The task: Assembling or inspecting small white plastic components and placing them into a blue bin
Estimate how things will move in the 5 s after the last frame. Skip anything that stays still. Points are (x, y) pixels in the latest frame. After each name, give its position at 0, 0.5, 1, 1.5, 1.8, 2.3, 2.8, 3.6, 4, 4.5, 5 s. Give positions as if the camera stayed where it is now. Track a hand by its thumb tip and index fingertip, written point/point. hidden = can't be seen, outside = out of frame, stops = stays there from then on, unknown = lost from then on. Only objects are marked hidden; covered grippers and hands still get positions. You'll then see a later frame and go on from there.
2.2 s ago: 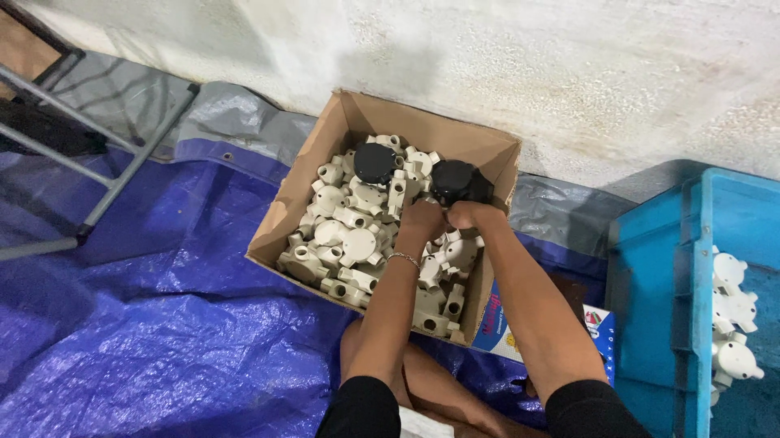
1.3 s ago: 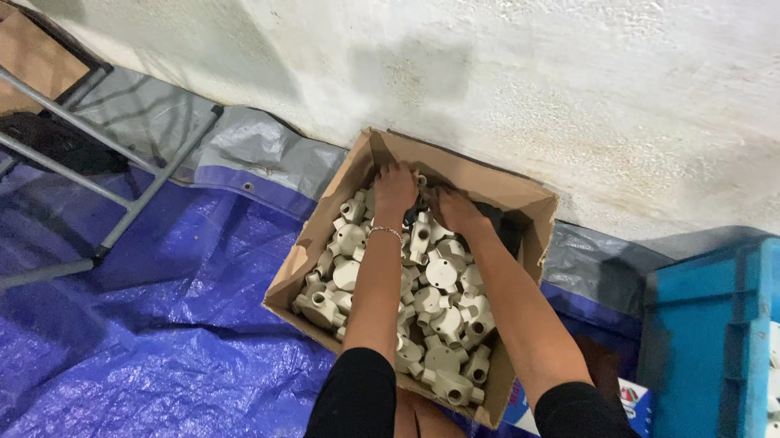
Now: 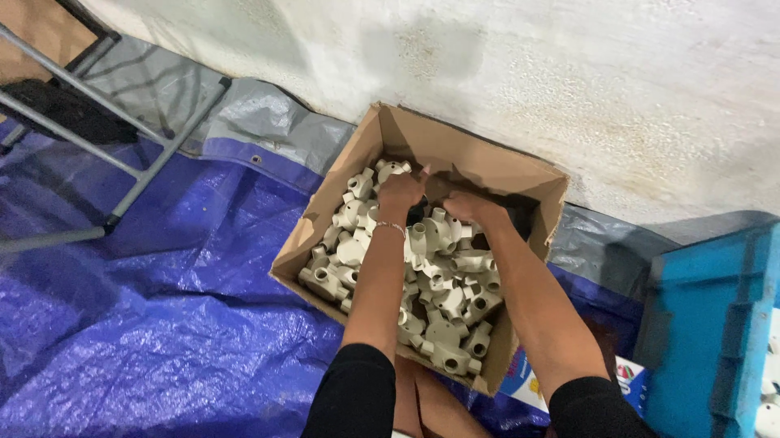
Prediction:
white plastic junction box: hidden hidden hidden hidden (465, 269) (475, 275) (569, 325) (562, 349) (560, 353) (551, 340) (559, 348)
brown cloth: (602, 347) (602, 347) (602, 347) (602, 347) (602, 347) (602, 347) (602, 347) (586, 385) (607, 397) (595, 397) (608, 391)
black plastic junction box: (418, 213) (435, 225) (455, 237) stops
left hand: (428, 171)/(409, 190) (421, 152)/(421, 183) (401, 172)/(414, 195) (451, 229)/(442, 227) (450, 284)/(446, 279) (463, 293)/(465, 272) (556, 348)/(553, 300) (549, 377)/(551, 333) (549, 376)/(557, 335) stops
right hand: (432, 202)/(445, 195) (437, 252)/(453, 237) (463, 271)/(476, 268) (458, 264)/(461, 245) (478, 291)/(483, 280) (490, 283)/(486, 272) (583, 362)/(590, 322) (587, 381)/(595, 348) (618, 382)/(613, 367) (572, 369)/(585, 352) (601, 384)/(599, 365)

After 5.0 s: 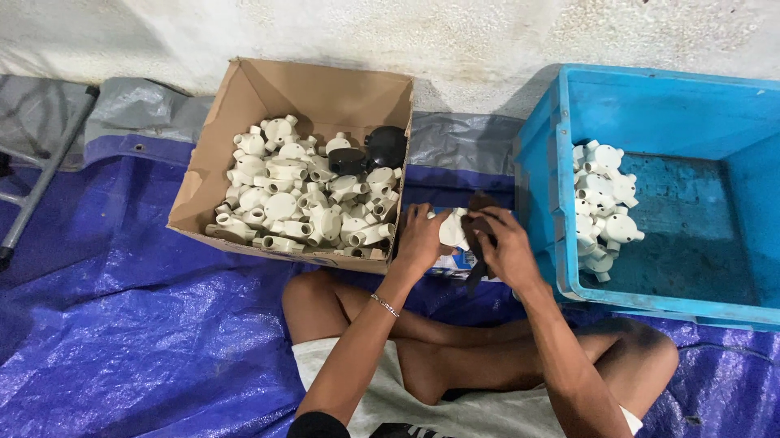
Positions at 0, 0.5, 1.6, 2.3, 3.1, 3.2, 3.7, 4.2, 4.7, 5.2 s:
brown cloth: (480, 235) (470, 232) (480, 222) (486, 223) (494, 219) (491, 219) (492, 218) (485, 214) stops
left hand: (452, 250)/(450, 214) (453, 249)/(441, 215) (454, 255)/(453, 220) (460, 258)/(452, 219) (463, 259)/(455, 223) (464, 259)/(454, 221) (461, 266)/(456, 219) (459, 273)/(456, 216) (454, 270)/(455, 217) (452, 261)/(456, 218)
right hand: (476, 233)/(470, 217) (456, 232)/(454, 221) (454, 252)/(456, 243) (458, 240)/(455, 227) (474, 255)/(472, 240) (468, 248)/(470, 228) (472, 250)/(471, 232) (471, 259)/(471, 242) (466, 271)/(468, 251) (456, 266)/(460, 249)

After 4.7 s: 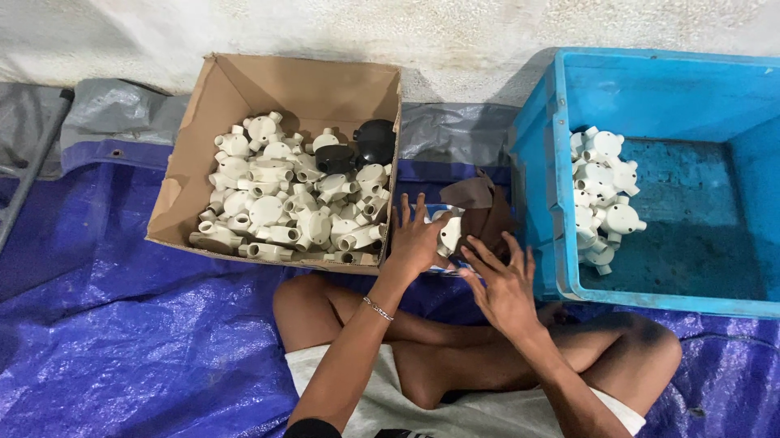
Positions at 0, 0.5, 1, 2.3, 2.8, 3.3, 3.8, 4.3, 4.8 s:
right hand: (462, 273)/(463, 253) (452, 269)/(455, 250) (449, 257)/(456, 241) (451, 260)/(453, 241) (454, 269)/(455, 247) (467, 260)/(463, 244) (481, 257)/(475, 245) (473, 250)/(467, 240) (482, 245)/(479, 239)

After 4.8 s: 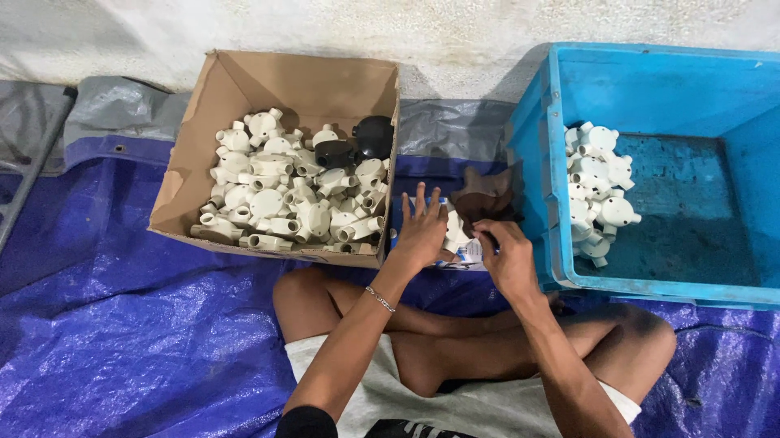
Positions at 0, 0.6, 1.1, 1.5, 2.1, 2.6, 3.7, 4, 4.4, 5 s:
brown cloth: (486, 200) (484, 204) (487, 217) (483, 218) (476, 213) (476, 210) (474, 215) (475, 216) (479, 221) (477, 223)
left hand: (456, 260)/(444, 208) (448, 227)/(440, 217) (449, 239)/(437, 217) (456, 236)/(446, 216) (448, 239)/(440, 217) (449, 237)/(442, 219) (446, 234)/(443, 223) stops
right hand: (476, 235)/(474, 228) (491, 211)/(487, 201) (505, 201)/(507, 192) (465, 226)/(464, 219) (451, 235)/(456, 212) (445, 237)/(454, 204) (448, 242)/(458, 209) (448, 240)/(460, 206) (453, 248)/(463, 216) (454, 250)/(464, 216)

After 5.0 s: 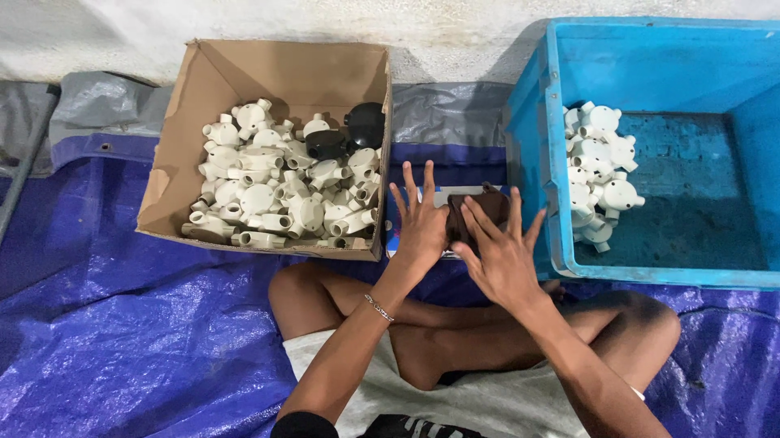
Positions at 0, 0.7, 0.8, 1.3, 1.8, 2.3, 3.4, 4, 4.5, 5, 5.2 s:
white plastic junction box: hidden (462, 205) (459, 205) (457, 219) (451, 214) (451, 211) (442, 205) (444, 207) (436, 211) (439, 210) (442, 209)
brown cloth: (475, 215) (479, 226) (483, 230) (477, 240) (476, 228) (468, 229) (467, 236) (468, 232) (459, 223) (467, 228) (460, 227)
left hand: (445, 229)/(446, 214) (444, 230)/(443, 209) (450, 225)/(443, 207) (452, 232)/(451, 210) (452, 225)/(452, 206) (464, 222)/(449, 208) (451, 228)/(432, 198) (456, 230)/(434, 197) (446, 229)/(432, 205) (448, 235)/(440, 198) (444, 228)/(438, 204)
right hand: (452, 244)/(462, 208) (495, 239)/(488, 227) (504, 243)/(499, 230) (499, 210)/(495, 198) (500, 201)/(505, 196) (475, 212)/(463, 194) (471, 200)/(454, 178) (468, 227)/(486, 187) (455, 223)/(444, 204) (458, 225)/(464, 207) (440, 229)/(444, 207)

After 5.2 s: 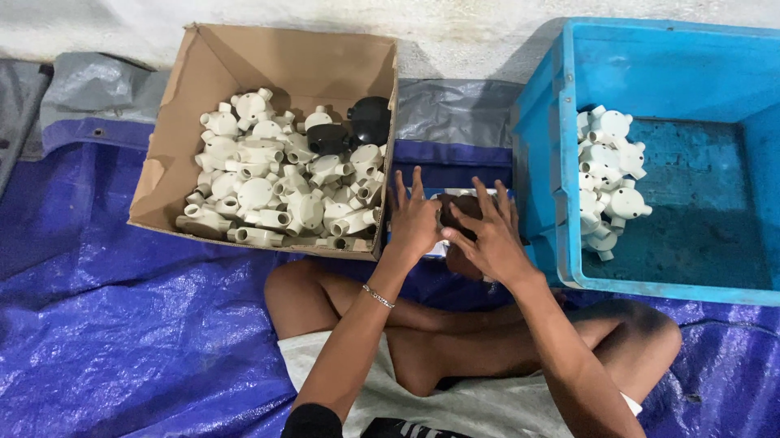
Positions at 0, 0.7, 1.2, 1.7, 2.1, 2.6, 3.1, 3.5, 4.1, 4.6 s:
brown cloth: (464, 232) (471, 232) (468, 231) (479, 242) (480, 240) (478, 234) (472, 223) (470, 222) (488, 239) (474, 232)
left hand: (447, 232)/(441, 207) (460, 242)/(452, 202) (461, 239)/(447, 201) (465, 240)/(450, 203) (468, 241)/(452, 203) (461, 242)/(450, 200) (453, 230)/(451, 199) (450, 230)/(450, 200) (463, 242)/(454, 203) (459, 237)/(452, 204)
right hand: (443, 235)/(448, 212) (468, 237)/(463, 229) (458, 229)/(459, 226) (469, 216)/(468, 212) (470, 220)/(472, 214) (468, 210)/(467, 201) (455, 223)/(457, 212) (452, 226)/(452, 219) (474, 216)/(477, 209) (454, 230)/(453, 224)

